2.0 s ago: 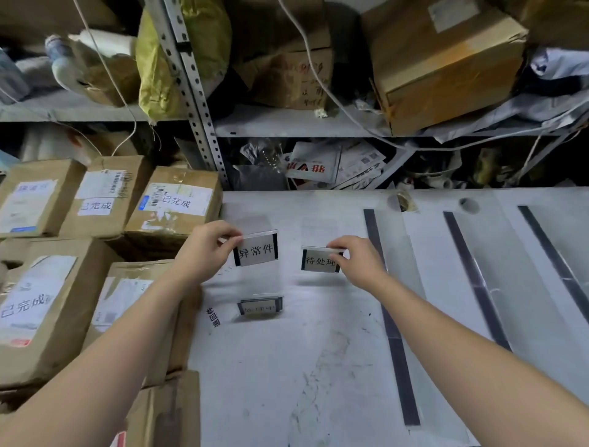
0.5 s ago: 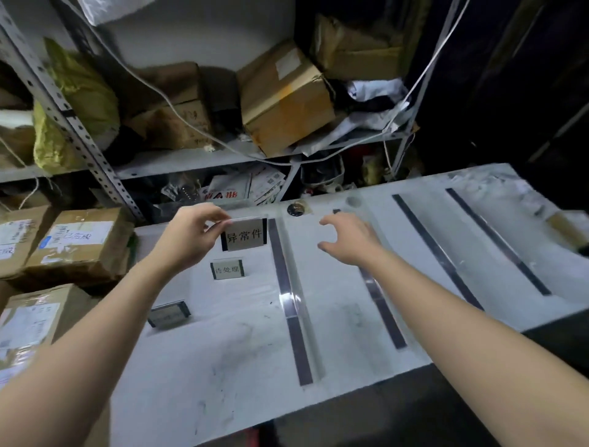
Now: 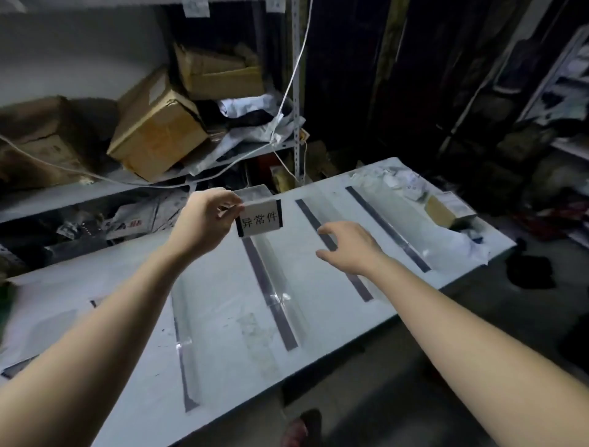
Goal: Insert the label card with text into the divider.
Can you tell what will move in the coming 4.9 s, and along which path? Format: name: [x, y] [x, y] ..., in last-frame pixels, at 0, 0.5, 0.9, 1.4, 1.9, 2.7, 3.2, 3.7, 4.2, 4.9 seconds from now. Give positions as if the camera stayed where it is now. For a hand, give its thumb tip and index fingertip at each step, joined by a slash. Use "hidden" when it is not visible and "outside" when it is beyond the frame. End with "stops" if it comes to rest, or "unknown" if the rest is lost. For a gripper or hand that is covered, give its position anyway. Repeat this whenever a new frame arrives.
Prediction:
label card holder reading 异常件: [260, 218] [358, 175] [355, 189] [347, 200] stops
left hand: [240, 207]/[241, 207] [348, 165]/[345, 167] [347, 179]/[346, 184] [340, 191]/[337, 195] [341, 191]/[333, 181] [169, 304]/[137, 288] outside outside [15, 372]/[20, 355] [8, 379]/[10, 374]
right hand: [317, 250]/[320, 226] [387, 215]/[388, 201] [392, 208]/[393, 199] [386, 206]/[386, 197] [381, 208]/[380, 197] [266, 277]/[256, 246] [68, 363]/[67, 324] [42, 341]/[39, 322] [52, 348]/[51, 351] [70, 336]/[63, 341]

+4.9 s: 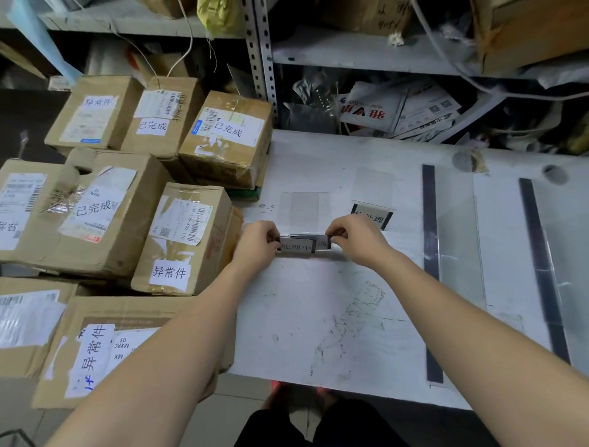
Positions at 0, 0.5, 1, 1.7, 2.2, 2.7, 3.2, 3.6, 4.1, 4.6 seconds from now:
label card holder reading 处理中: [296, 245] [291, 223] [288, 195] [334, 197] [560, 235] outside [581, 211] [536, 209] [506, 212] [503, 201]
label card holder reading 已完成: [313, 241] [318, 218] [343, 183] [436, 232] outside outside outside outside outside outside
left hand: [274, 244]/[278, 242] [271, 216]/[271, 215] [263, 189]/[264, 187] [296, 194]/[303, 191] [511, 232]/[523, 230] outside [550, 212]/[570, 210] [511, 208]/[532, 206] [488, 213]/[497, 211] [485, 201]/[496, 198]
right hand: [337, 238]/[329, 238] [345, 215]/[336, 214] [372, 176]/[364, 174] [489, 235]/[476, 230] outside outside outside outside outside outside

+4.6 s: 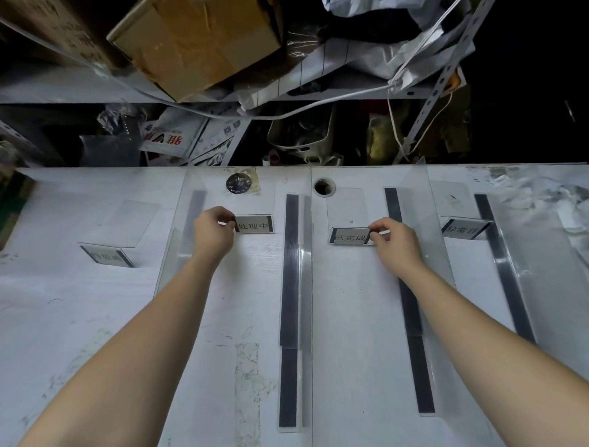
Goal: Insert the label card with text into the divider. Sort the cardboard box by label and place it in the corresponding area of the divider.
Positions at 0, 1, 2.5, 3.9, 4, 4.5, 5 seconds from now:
left hand: [228, 226]/[236, 223] [89, 310]/[64, 260] outside outside outside outside outside/[498, 386]
right hand: [375, 235]/[369, 233] [279, 295]/[292, 239] outside outside outside outside outside

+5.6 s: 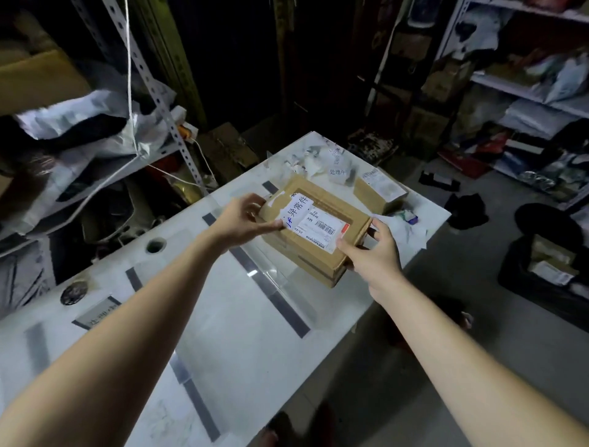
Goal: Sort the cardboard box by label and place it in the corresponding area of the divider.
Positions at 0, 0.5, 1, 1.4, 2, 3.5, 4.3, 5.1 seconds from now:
flat cardboard box labeled 异常件 with red-marked sticker: [315, 228] [310, 240] [306, 242] stops
left hand: [285, 227]/[268, 209] [285, 238]/[273, 219] [280, 228]/[268, 211] [212, 216]/[196, 188] outside unknown
right hand: [337, 244]/[366, 220] [317, 260]/[346, 242] [315, 253]/[344, 235] [277, 229]/[284, 193] outside unknown

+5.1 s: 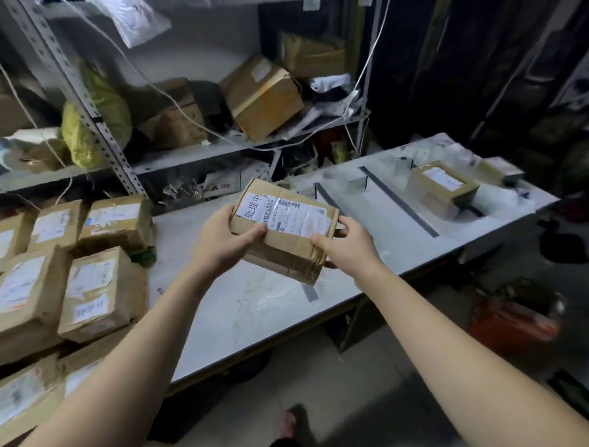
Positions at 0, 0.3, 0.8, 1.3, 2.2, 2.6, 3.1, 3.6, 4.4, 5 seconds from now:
cardboard box labeled 处理中: [283, 227] [334, 193] [337, 215] [337, 219] stops
torn cardboard box labeled 已完成: [26, 293] [26, 293] [26, 293] [26, 293] [26, 293] [26, 293] [16, 297] [18, 297] [23, 227] [284, 192]
left hand: [265, 224]/[251, 212] [319, 189]/[310, 175] [325, 208]/[320, 199] [326, 206]/[320, 194] [171, 235]/[136, 213] [0, 293]/outside outside outside [2, 244]/outside [270, 205]/[256, 193]
right hand: [312, 236]/[320, 221] [355, 208]/[376, 195] [346, 226]/[368, 221] [356, 220]/[371, 218] [220, 223]/[217, 194] [95, 258]/[98, 226] [21, 296]/[36, 284] [20, 300]/[40, 283] [42, 232]/[54, 217] [302, 195]/[305, 181]

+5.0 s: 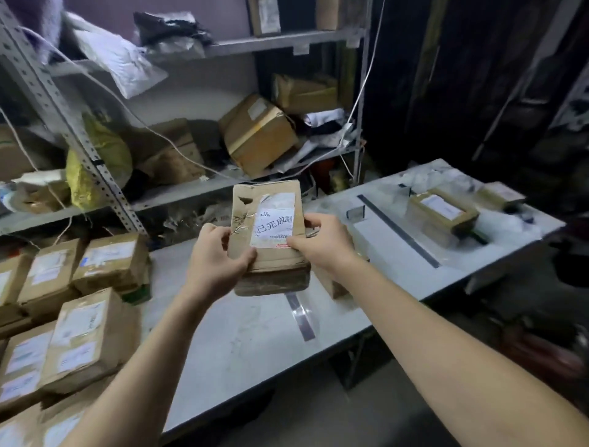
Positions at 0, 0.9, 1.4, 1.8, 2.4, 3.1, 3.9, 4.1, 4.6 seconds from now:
torn cardboard box labeled 已完成: [269, 235] [409, 191] [406, 217] [407, 221] [411, 216] hidden hidden hidden hidden
left hand: [255, 249]/[242, 236] [403, 202]/[387, 198] [400, 232]/[385, 233] [396, 234]/[388, 236] [335, 227]/[310, 218] [87, 358]/[39, 343] outside outside outside
right hand: [287, 238]/[291, 222] [419, 197]/[418, 186] [414, 228]/[407, 221] [412, 229]/[406, 223] [349, 217]/[337, 202] [145, 311]/[134, 289] outside outside outside

